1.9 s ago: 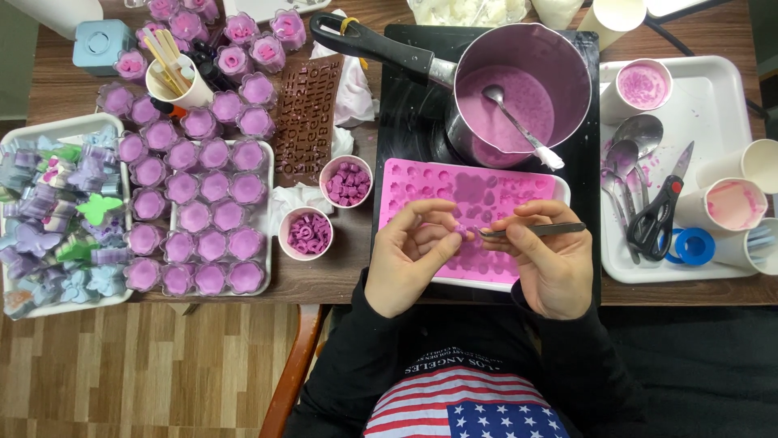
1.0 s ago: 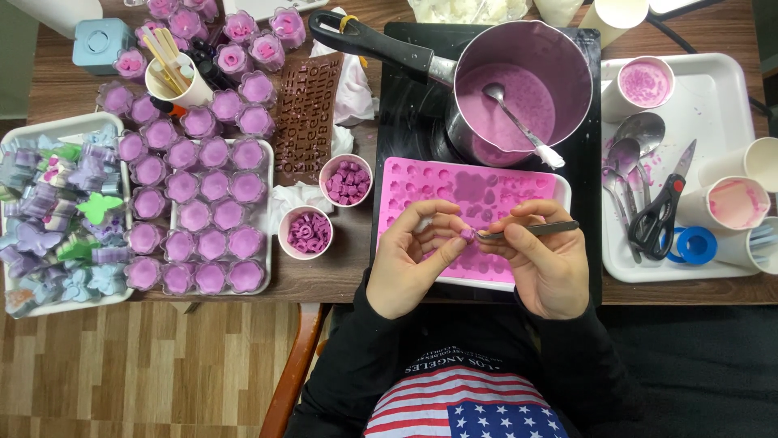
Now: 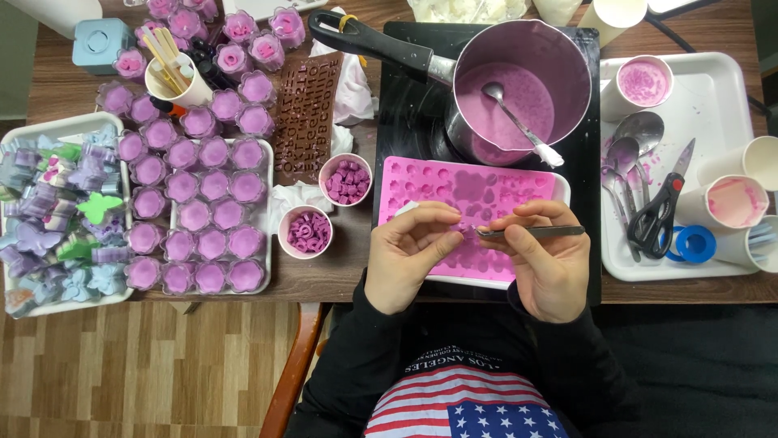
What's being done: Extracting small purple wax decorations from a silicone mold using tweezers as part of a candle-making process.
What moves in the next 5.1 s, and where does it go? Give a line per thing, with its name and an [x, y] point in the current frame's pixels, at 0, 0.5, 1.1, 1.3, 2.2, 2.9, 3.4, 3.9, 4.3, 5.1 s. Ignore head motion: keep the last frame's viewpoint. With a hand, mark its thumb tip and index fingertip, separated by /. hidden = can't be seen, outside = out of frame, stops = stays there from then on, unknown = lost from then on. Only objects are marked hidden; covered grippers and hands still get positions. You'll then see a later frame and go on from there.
small purple wax decoration: [464, 229] [468, 230] [469, 229] [468, 230] [471, 230] [468, 228] [467, 228] [464, 228] [353, 186] hidden
left hand: [457, 241]/[457, 219] [461, 244]/[461, 222] [462, 244]/[462, 220] [462, 244]/[462, 221] [467, 245]/[468, 219] [462, 240]/[469, 217] [460, 240]/[461, 207] [457, 241]/[457, 211] [360, 195]/[352, 181] [410, 249]/[390, 243]
right hand: [515, 229]/[520, 209] [510, 230]/[515, 210] [516, 225]/[518, 205] [514, 225]/[518, 207] [514, 232]/[520, 215] [512, 230]/[516, 217] [515, 228]/[518, 213] [506, 228]/[512, 213] [507, 224]/[515, 210] [497, 227]/[503, 199]

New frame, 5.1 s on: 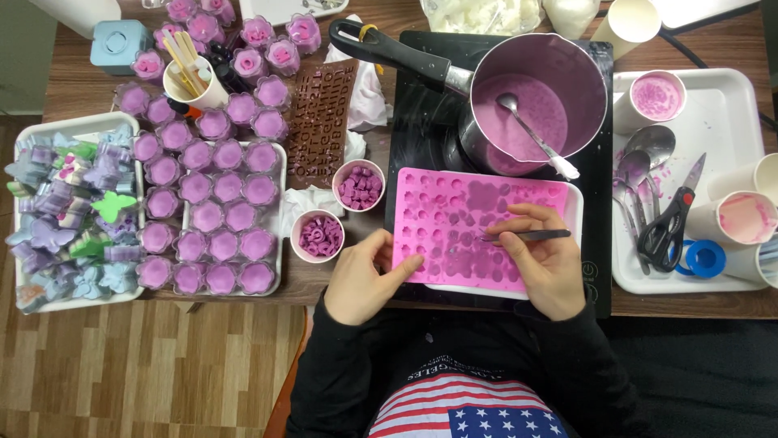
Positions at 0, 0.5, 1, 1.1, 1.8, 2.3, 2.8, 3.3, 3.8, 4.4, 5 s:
metal tweezers: [529, 235] [492, 267] [492, 263] [493, 263] [528, 241] [537, 244] [561, 233] [541, 238] stops
small purple wax decoration: hidden hidden [449, 249] [449, 248] [485, 234] [481, 244] [468, 243] stops
left hand: [418, 257]/[398, 250] [423, 246]/[413, 247] [421, 242]/[399, 228] [421, 242]/[400, 227] [435, 238]/[415, 205] [475, 257]/[475, 233] [467, 257]/[470, 235] [471, 256]/[475, 231] stops
right hand: [505, 237]/[511, 209] [459, 265]/[449, 240] [452, 265]/[447, 236] [452, 263]/[449, 236] [495, 238]/[488, 230] [487, 252]/[484, 241] [589, 228]/[540, 217] [513, 244]/[518, 226] [512, 245]/[514, 230] [516, 242]/[519, 225] [515, 242]/[519, 223]

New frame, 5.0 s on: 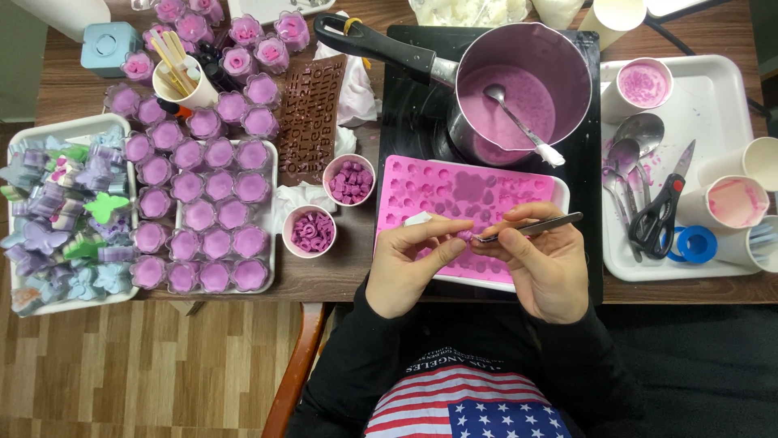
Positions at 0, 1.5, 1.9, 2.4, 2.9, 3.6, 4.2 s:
left hand: [463, 249]/[472, 225] [456, 243]/[452, 205] [461, 245]/[459, 206] [458, 245]/[443, 202] [459, 247]/[460, 228] [458, 246]/[447, 213] [457, 244]/[445, 215]

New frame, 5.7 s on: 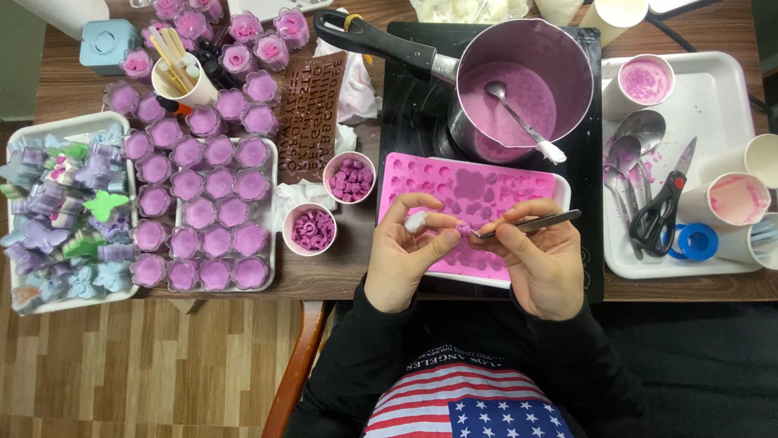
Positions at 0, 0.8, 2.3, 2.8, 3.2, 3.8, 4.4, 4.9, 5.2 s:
metal tweezers: [529, 225] [529, 221] [498, 276] [501, 268] [505, 257] [527, 258] [551, 217] [545, 210] [552, 202]
small purple wax decoration: hidden hidden hidden [450, 245] [462, 228] [470, 236] [461, 230] stops
left hand: [454, 236]/[439, 204] [447, 243]/[438, 209] [416, 241]/[409, 237] [416, 236]/[397, 225] [412, 244]/[386, 231] [466, 250]/[468, 230] [460, 245]/[460, 231] [456, 239]/[458, 226] [456, 238]/[456, 224]
right hand: [506, 229]/[509, 216] [510, 224]/[512, 209] [449, 266]/[446, 244] [452, 262]/[448, 236] [464, 240]/[460, 233] [484, 243]/[474, 235] [528, 223]/[522, 206] [535, 215]/[529, 194] [540, 208]/[529, 189]

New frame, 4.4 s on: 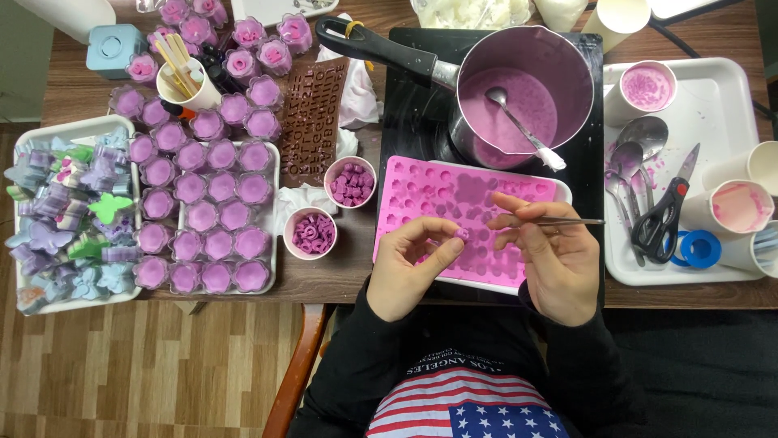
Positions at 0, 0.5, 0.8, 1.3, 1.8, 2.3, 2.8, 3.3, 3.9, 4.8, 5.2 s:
metal tweezers: [551, 221] [545, 215] [552, 207] [536, 219] [536, 221] [535, 223] [532, 222] [534, 222] [537, 221] [531, 221] [530, 219]
right hand: [528, 227]/[523, 210] [535, 219]/[530, 198] [541, 212]/[529, 193] [528, 223]/[522, 209] [528, 224]/[522, 213] [531, 226]/[524, 213] [530, 223]/[522, 212] [532, 224]/[524, 211] [539, 222]/[529, 210] [536, 223]/[525, 212] [532, 222]/[524, 211]

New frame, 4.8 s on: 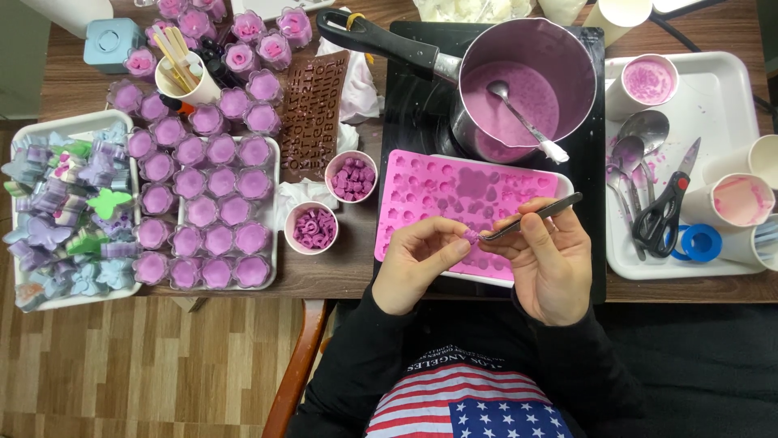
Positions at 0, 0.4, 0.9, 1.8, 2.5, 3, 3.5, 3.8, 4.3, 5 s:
metal tweezers: [531, 218] [530, 216] [533, 219] [533, 218] [536, 212] [516, 220] [508, 217] [529, 208] [512, 221] [475, 247]
small purple wax decoration: [470, 236] [471, 239] [469, 231] [469, 232] [465, 227] [458, 224] [348, 181] hidden hidden hidden
left hand: [464, 248]/[468, 235] [464, 250]/[469, 238] [462, 243]/[466, 232] [461, 244]/[466, 234] [464, 239]/[458, 227] [458, 234]/[452, 223] [351, 184]/[340, 182] [373, 201]/[362, 198] [405, 228]/[399, 226] [417, 220]/[379, 188]
right hand: [536, 220]/[525, 208] [532, 218]/[524, 207] [532, 222]/[525, 208] [532, 219]/[525, 207] [527, 214]/[525, 201] [493, 224]/[497, 207] [488, 226]/[490, 208] [510, 215]/[512, 198] [501, 224]/[490, 211] [466, 232]/[452, 210]

